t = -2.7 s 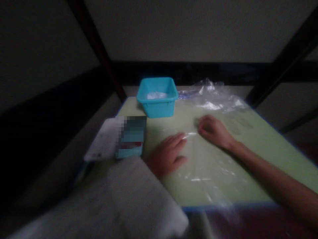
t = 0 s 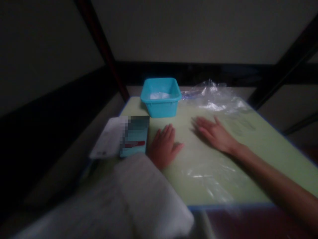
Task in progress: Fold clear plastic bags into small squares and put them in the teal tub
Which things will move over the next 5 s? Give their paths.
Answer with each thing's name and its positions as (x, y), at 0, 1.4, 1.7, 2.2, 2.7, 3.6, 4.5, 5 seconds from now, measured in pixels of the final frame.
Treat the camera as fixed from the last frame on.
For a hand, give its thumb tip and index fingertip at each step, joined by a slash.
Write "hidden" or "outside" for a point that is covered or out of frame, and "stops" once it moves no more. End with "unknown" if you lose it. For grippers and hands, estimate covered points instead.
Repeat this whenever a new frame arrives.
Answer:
left hand: (182, 144)/(176, 131) (179, 140)/(179, 133) (178, 140)/(177, 129) (179, 146)/(180, 138) (179, 144)/(177, 134) (180, 150)/(177, 135) (180, 148)/(176, 133) (179, 147)/(175, 131)
right hand: (199, 131)/(193, 122) (206, 123)/(205, 123) (210, 129)/(205, 115) (215, 145)/(202, 135) (200, 161)/(190, 133) (196, 162)/(190, 133) (204, 146)/(196, 125) (209, 137)/(204, 118)

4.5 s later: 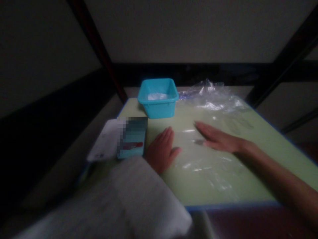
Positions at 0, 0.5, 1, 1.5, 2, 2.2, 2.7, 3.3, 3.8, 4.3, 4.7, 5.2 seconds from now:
clear plastic glove-shaped bag: (204, 159) (204, 157) (204, 156) (205, 155) (205, 154) (204, 149) (202, 148) (200, 146) (200, 146) (195, 142) stops
left hand: (179, 148)/(175, 133) (178, 147)/(174, 131) (181, 150)/(175, 134) (181, 149)/(176, 132) (180, 149)/(180, 133) (180, 150)/(178, 133) (181, 148)/(182, 136) (190, 167)/(197, 166) (191, 168)/(197, 168) (191, 168)/(195, 169) (195, 178)/(202, 168) (195, 180)/(203, 169)
right hand: (203, 145)/(195, 125) (208, 137)/(203, 118) unknown

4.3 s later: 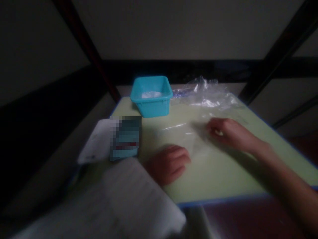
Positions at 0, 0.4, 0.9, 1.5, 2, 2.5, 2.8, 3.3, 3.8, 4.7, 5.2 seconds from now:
clear plastic glove-shaped bag: (190, 139) (189, 139) (189, 137) (188, 138) (190, 145) (194, 157) (192, 160) (191, 156) (191, 151) (190, 153) (190, 155)
left hand: (186, 166)/(190, 166) (190, 175)/(198, 165) (191, 177)/(198, 165) (185, 162)/(191, 155) (193, 182)/(197, 164) (205, 221)/(217, 183) (208, 234)/(221, 190) (168, 135)/(171, 127) (171, 138)/(170, 123) (192, 192)/(197, 158) (196, 207)/(202, 166)
right hand: (213, 133)/(208, 135) (204, 136)/(202, 136) (205, 123)/(206, 122) (203, 122)/(203, 123) (199, 128)/(194, 127) (189, 141)/(178, 133) (185, 147)/(172, 141) (210, 129)/(200, 131) (203, 124)/(195, 118) (193, 143)/(182, 128) (190, 150)/(177, 135)

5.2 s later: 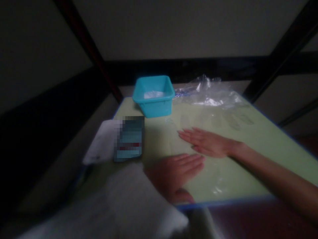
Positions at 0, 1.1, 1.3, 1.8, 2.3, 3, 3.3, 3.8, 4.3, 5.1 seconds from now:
left hand: (200, 209)/(205, 167) (202, 217)/(207, 172) (202, 219)/(209, 176) (202, 220)/(209, 175) outside/(219, 198) outside/(218, 195) (204, 223)/(215, 182) (180, 144)/(177, 129) (189, 163)/(195, 141) outside/(220, 190)
right hand: (193, 150)/(180, 136) (194, 148)/(181, 131) (191, 152)/(177, 136) (183, 163)/(167, 148) (189, 147)/(173, 133) (188, 150)/(177, 133) (194, 139)/(182, 123) (190, 134)/(183, 121) (192, 134)/(184, 120) (184, 153)/(173, 137)

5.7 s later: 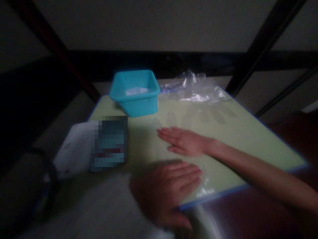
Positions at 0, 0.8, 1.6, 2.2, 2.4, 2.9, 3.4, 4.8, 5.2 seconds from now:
clear plastic glove-shaped bag: (180, 158) (180, 160) (179, 156) (179, 154) (179, 153) (179, 154) (180, 158) (179, 158) (179, 144)
left hand: outside/(205, 184) outside/(220, 204) outside/(210, 189) (199, 238)/(210, 190) outside/(211, 190) (199, 238)/(213, 195) (177, 182)/(180, 146) (167, 167)/(177, 148) (171, 181)/(177, 149)
right hand: (169, 151)/(157, 136) (173, 146)/(159, 132) (185, 127)/(176, 115) (166, 135)/(155, 125) (159, 134)/(150, 125) (159, 125)/(149, 117) (205, 158)/(188, 139) (219, 179)/(202, 177) (207, 144)/(204, 147)

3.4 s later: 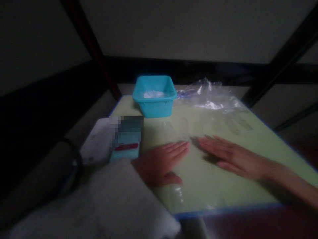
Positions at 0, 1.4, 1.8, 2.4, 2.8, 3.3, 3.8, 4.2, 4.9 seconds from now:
clear plastic glove-shaped bag: (190, 163) (189, 163) (190, 149) (187, 135) (186, 136) (188, 144) stops
left hand: (185, 187)/(191, 151) (177, 170)/(187, 153) (182, 183)/(187, 153) (176, 146)/(186, 144) (177, 137)/(184, 139) unknown
right hand: (215, 167)/(200, 145) (230, 192)/(212, 187) (220, 153)/(217, 156) (205, 124)/(205, 122) (206, 141)/(203, 133) (205, 146)/(196, 134) (200, 148)/(190, 134) (200, 145)/(192, 130) (200, 138)/(194, 133)

